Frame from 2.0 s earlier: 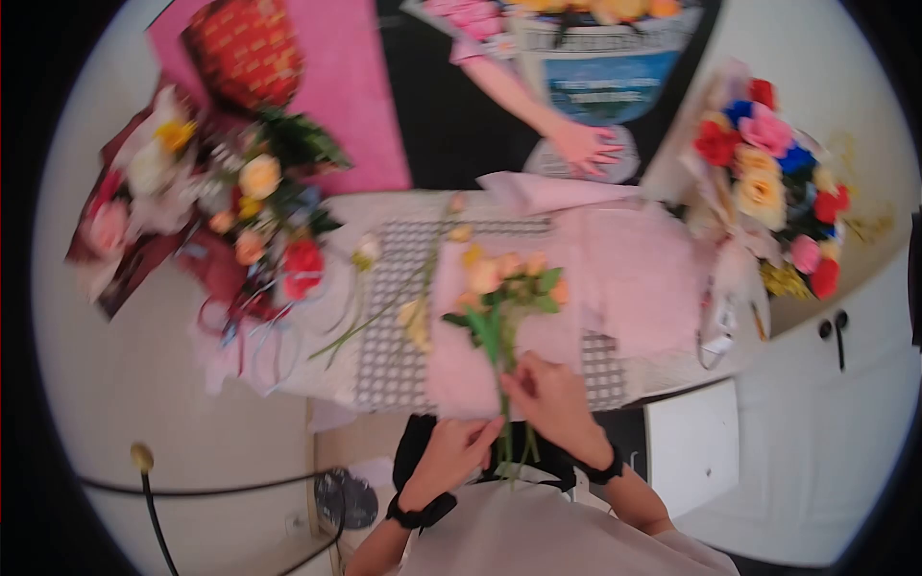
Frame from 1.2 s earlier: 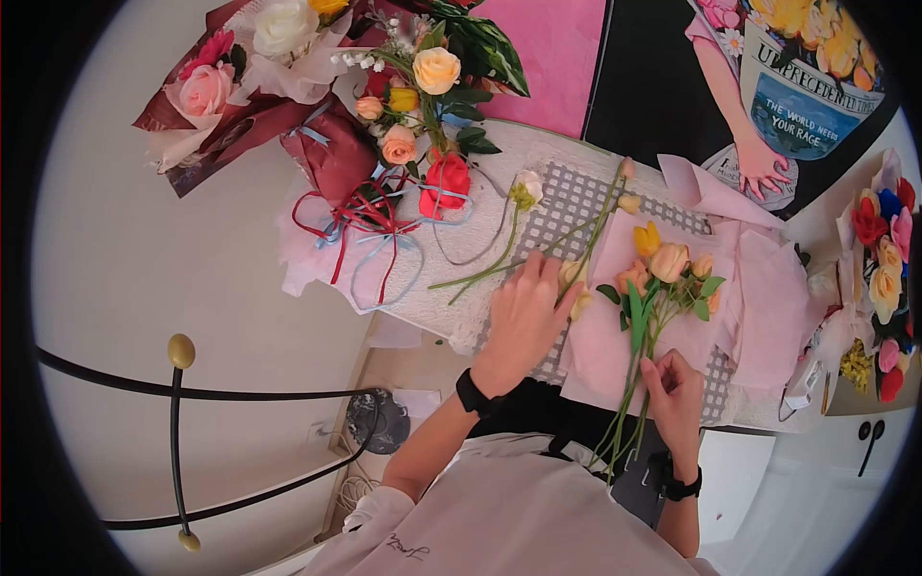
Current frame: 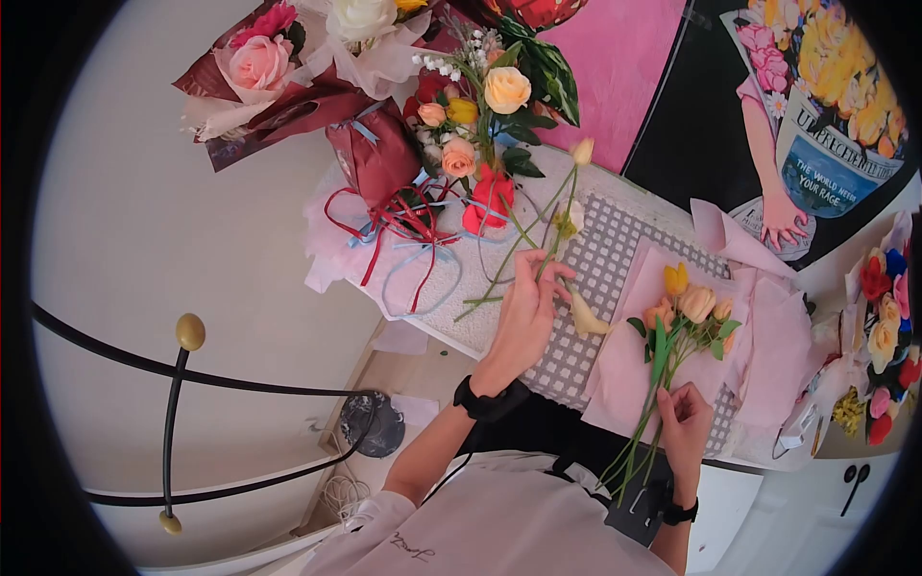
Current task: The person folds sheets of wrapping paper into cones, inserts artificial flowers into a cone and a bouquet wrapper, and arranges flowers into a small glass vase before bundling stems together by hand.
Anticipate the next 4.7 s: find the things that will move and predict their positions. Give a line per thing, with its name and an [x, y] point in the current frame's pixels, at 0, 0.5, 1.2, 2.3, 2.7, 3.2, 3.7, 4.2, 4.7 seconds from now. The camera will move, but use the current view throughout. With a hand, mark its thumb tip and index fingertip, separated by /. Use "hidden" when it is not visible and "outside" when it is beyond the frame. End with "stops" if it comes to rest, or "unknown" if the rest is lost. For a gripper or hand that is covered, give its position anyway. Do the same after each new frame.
glass vase with white and peach flowers: [436, 141] [436, 141] [436, 141] [441, 149] [452, 148] [442, 145] [462, 143] [459, 137] [458, 130]
gold vase with mixed flowers: [490, 115] [490, 115] [490, 115] [490, 115] [490, 115] [490, 115] [502, 109] [540, 106] [545, 107]
long stem with peach buds: [545, 219] [510, 228] stops
left hand: [550, 268]/[550, 257] [482, 240]/[479, 223] [447, 147]/[447, 127] [436, 148]/[450, 127] [459, 170]/[459, 137] [459, 174]/[461, 133] [461, 166]/[458, 133] [454, 156]/[450, 130] [455, 145]/[450, 126]
right hand: [663, 391]/[671, 412] [662, 390]/[670, 410] [663, 390]/[671, 411] [665, 389]/[671, 409] [675, 393]/[684, 413] [563, 231]/[569, 226] [490, 148]/[498, 137] [521, 119]/[516, 127] [539, 137]/[533, 133]

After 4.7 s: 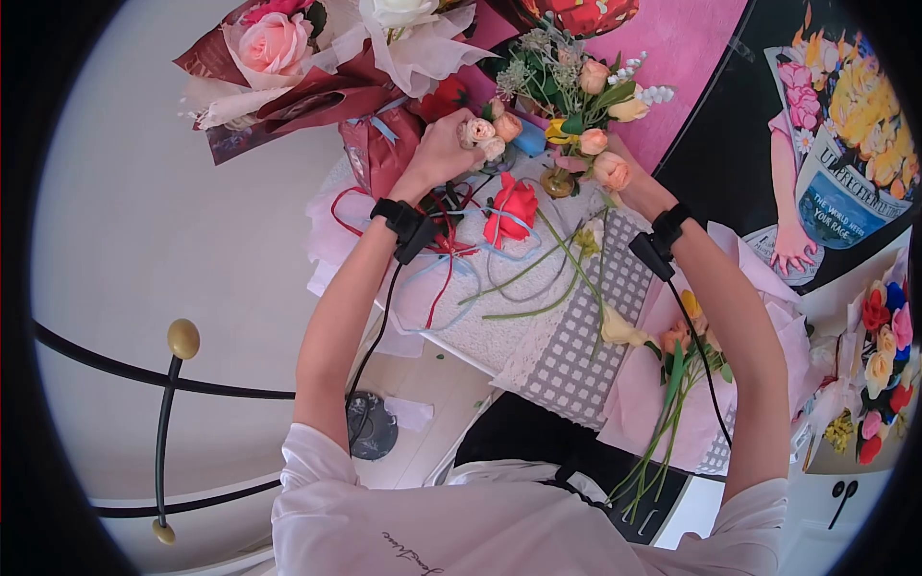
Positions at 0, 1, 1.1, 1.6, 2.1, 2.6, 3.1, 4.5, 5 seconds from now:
glass vase with white and peach flowers: [486, 135] [497, 151] [497, 155] [509, 164] [512, 169] [526, 170] [510, 135] [536, 187] [584, 218]
gold vase with mixed flowers: [581, 121] [579, 121] [578, 119] [579, 117] [581, 119] [589, 124] [599, 123] [621, 110] [621, 110]
left hand: [479, 151]/[475, 130] [496, 179]/[494, 136] [498, 187]/[494, 139] [495, 192]/[489, 133] [489, 171]/[512, 139] [511, 186]/[531, 141] [501, 149]/[505, 104] [521, 209]/[491, 156] [572, 241]/[555, 175]
right hand: [567, 150]/[560, 144] [581, 128]/[566, 134] [581, 135]/[565, 140] [579, 155]/[565, 143] [570, 168]/[568, 158] [574, 172]/[569, 165] [576, 175]/[572, 171] [649, 180]/[650, 147] [667, 244]/[638, 221]

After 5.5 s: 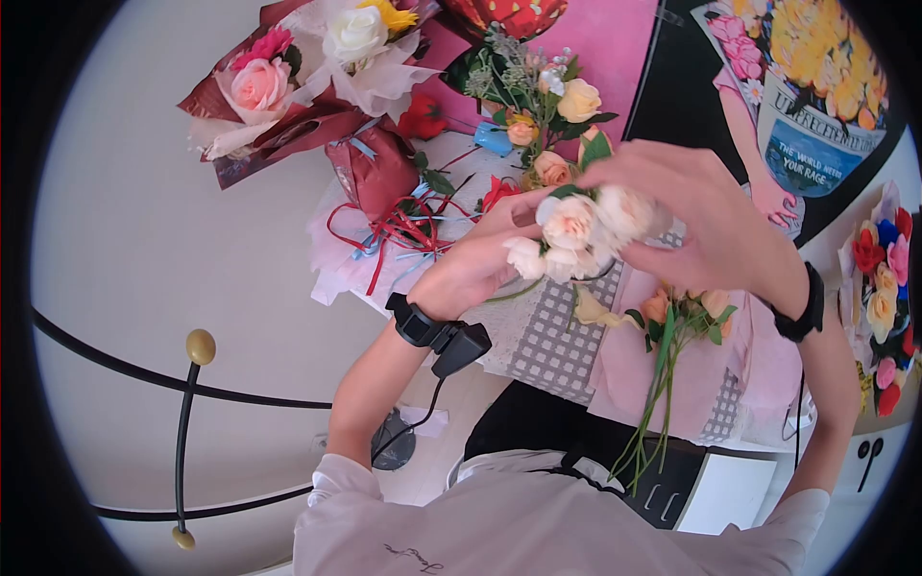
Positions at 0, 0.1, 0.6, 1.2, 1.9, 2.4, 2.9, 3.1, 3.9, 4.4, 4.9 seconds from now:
glass vase with white and peach flowers: [576, 230] [585, 217] [608, 190] [623, 192] [615, 186] [614, 189] [636, 196] [647, 193] [691, 227] [692, 240] [668, 267]
left hand: [562, 233]/[581, 193] [561, 221]/[580, 193] [538, 157]/[612, 171] [595, 206]/[612, 174] [614, 218]/[572, 136] [606, 217]/[575, 136] [627, 223]/[600, 139] [635, 227]/[612, 151] [656, 201]/[710, 232] [658, 217]/[693, 221] [637, 261]/[641, 240]
right hand: [624, 248]/[598, 185] [614, 225]/[596, 156] [607, 160]/[603, 124] [653, 198]/[633, 134] [684, 224]/[666, 158] [679, 245]/[667, 179] [691, 256]/[679, 189] [696, 260]/[696, 174] [740, 244]/[731, 162] [752, 249]/[748, 177] [716, 295]/[712, 242]

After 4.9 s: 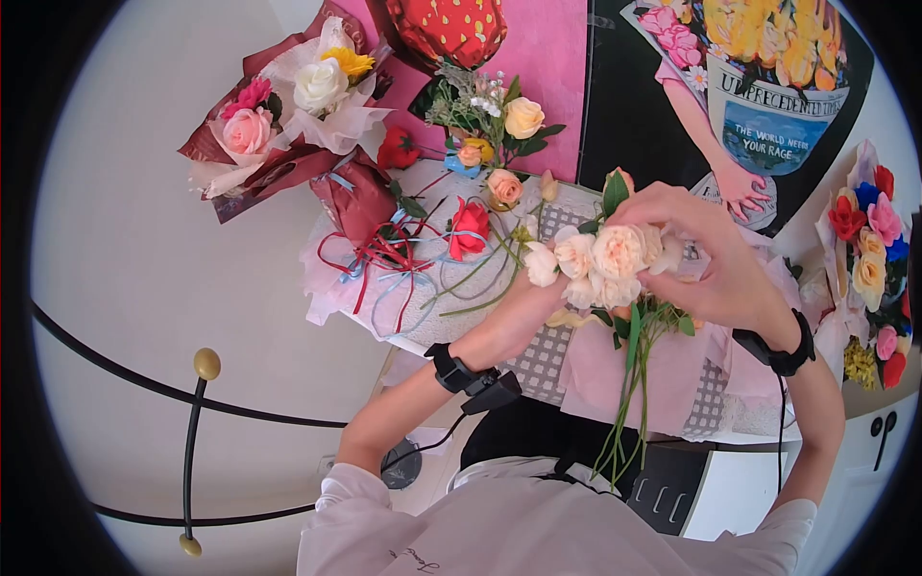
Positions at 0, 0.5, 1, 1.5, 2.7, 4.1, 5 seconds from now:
glass vase with white and peach flowers: [602, 259] [590, 281] [588, 263] [572, 273] [487, 320] [478, 319] [486, 321]
small blue vase: [461, 164] [461, 164] [461, 164] [461, 164] [461, 164] [440, 175] [462, 167]
left hand: [578, 258]/[587, 239] [594, 316]/[577, 221] [595, 314]/[592, 266] [575, 295]/[583, 273] [471, 335]/[480, 315] [479, 338]/[474, 312] [483, 349]/[474, 317]
right hand: [645, 278]/[624, 226] [646, 313]/[612, 281] [611, 272]/[629, 245] [594, 313]/[594, 240] [458, 218]/[458, 193] [429, 171]/[442, 157] [445, 163]/[467, 149]

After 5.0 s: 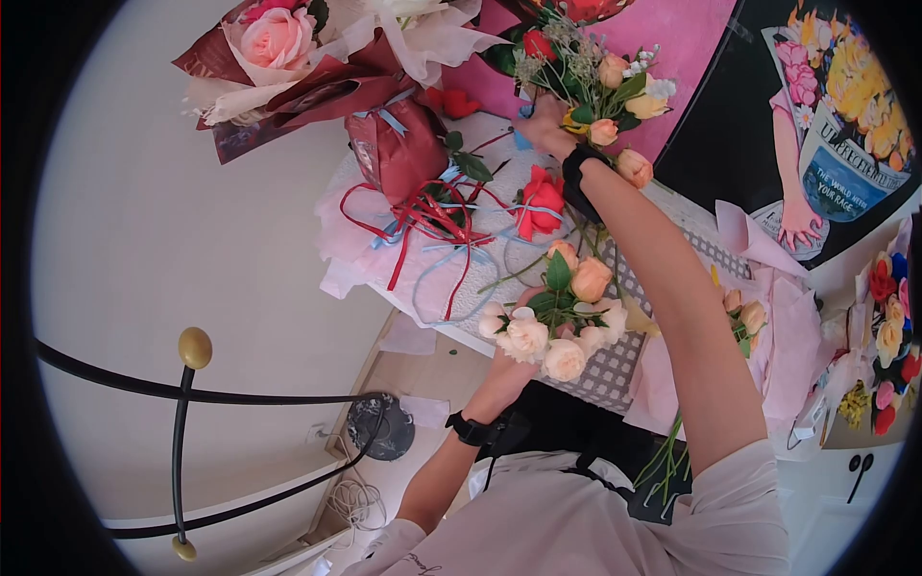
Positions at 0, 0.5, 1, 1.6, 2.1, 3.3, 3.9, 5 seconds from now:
glass vase with white and peach flowers: [555, 317] [552, 317] [550, 315] [550, 321] [554, 322] [550, 314] [532, 312] [536, 341]
red rose with thin stem: [458, 104] [458, 104] [458, 104] [458, 104] [463, 117] [488, 108] [750, 297] [789, 312]
left hand: [550, 349]/[538, 309] [545, 340]/[539, 313] [552, 342]/[538, 305] [562, 339]/[548, 299] [560, 338]/[545, 298] [551, 334]/[544, 304] [521, 335]/[516, 301] [538, 354]/[526, 327]
right hand: [507, 121]/[533, 111] [498, 125]/[527, 116] [490, 123]/[499, 119] [470, 116]/[473, 112] [477, 105]/[471, 97] [525, 168]/[518, 166] [764, 348]/[767, 325] [788, 364]/[790, 353]

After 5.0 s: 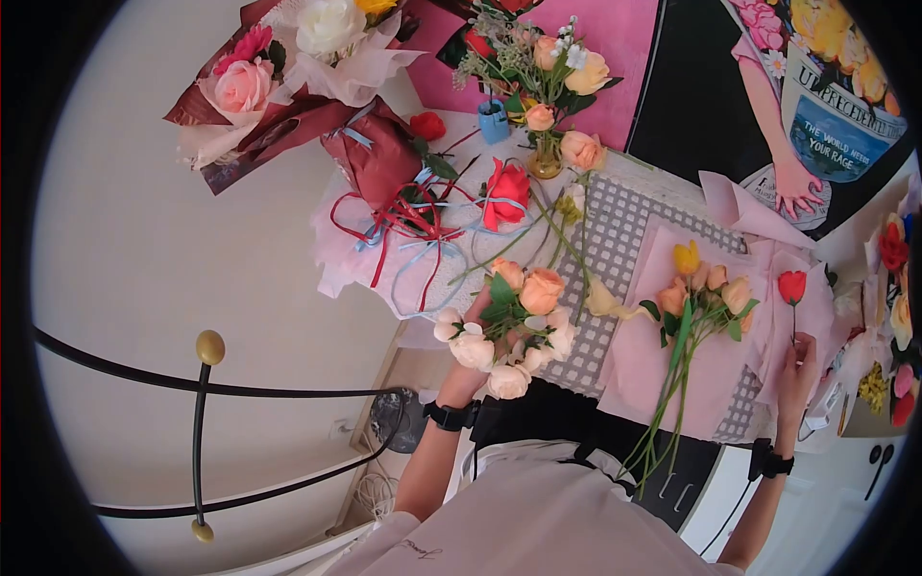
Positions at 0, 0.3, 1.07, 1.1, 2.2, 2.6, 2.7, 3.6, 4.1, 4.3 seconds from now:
glass vase with white and peach flowers: [507, 328] [510, 331] [519, 335] [518, 334] hidden hidden hidden [405, 316] [417, 182] [442, 141]
red rose head: [426, 127] [426, 127] [426, 127] [426, 127] [435, 136] [622, 225] [658, 236] [751, 350] [765, 380] [778, 391]
left hand: [506, 341]/[499, 315] [516, 337]/[509, 306] [531, 338]/[517, 286] [531, 339]/[517, 285] unknown
right hand: [794, 346]/[796, 334] [793, 332]/[796, 320] [443, 146]/[433, 139] [436, 136]/[424, 128] [423, 128]/[415, 121] [600, 220]/[573, 191] [640, 231]/[614, 204] [753, 318]/[732, 334] [763, 355]/[755, 355] [782, 369]/[770, 369]

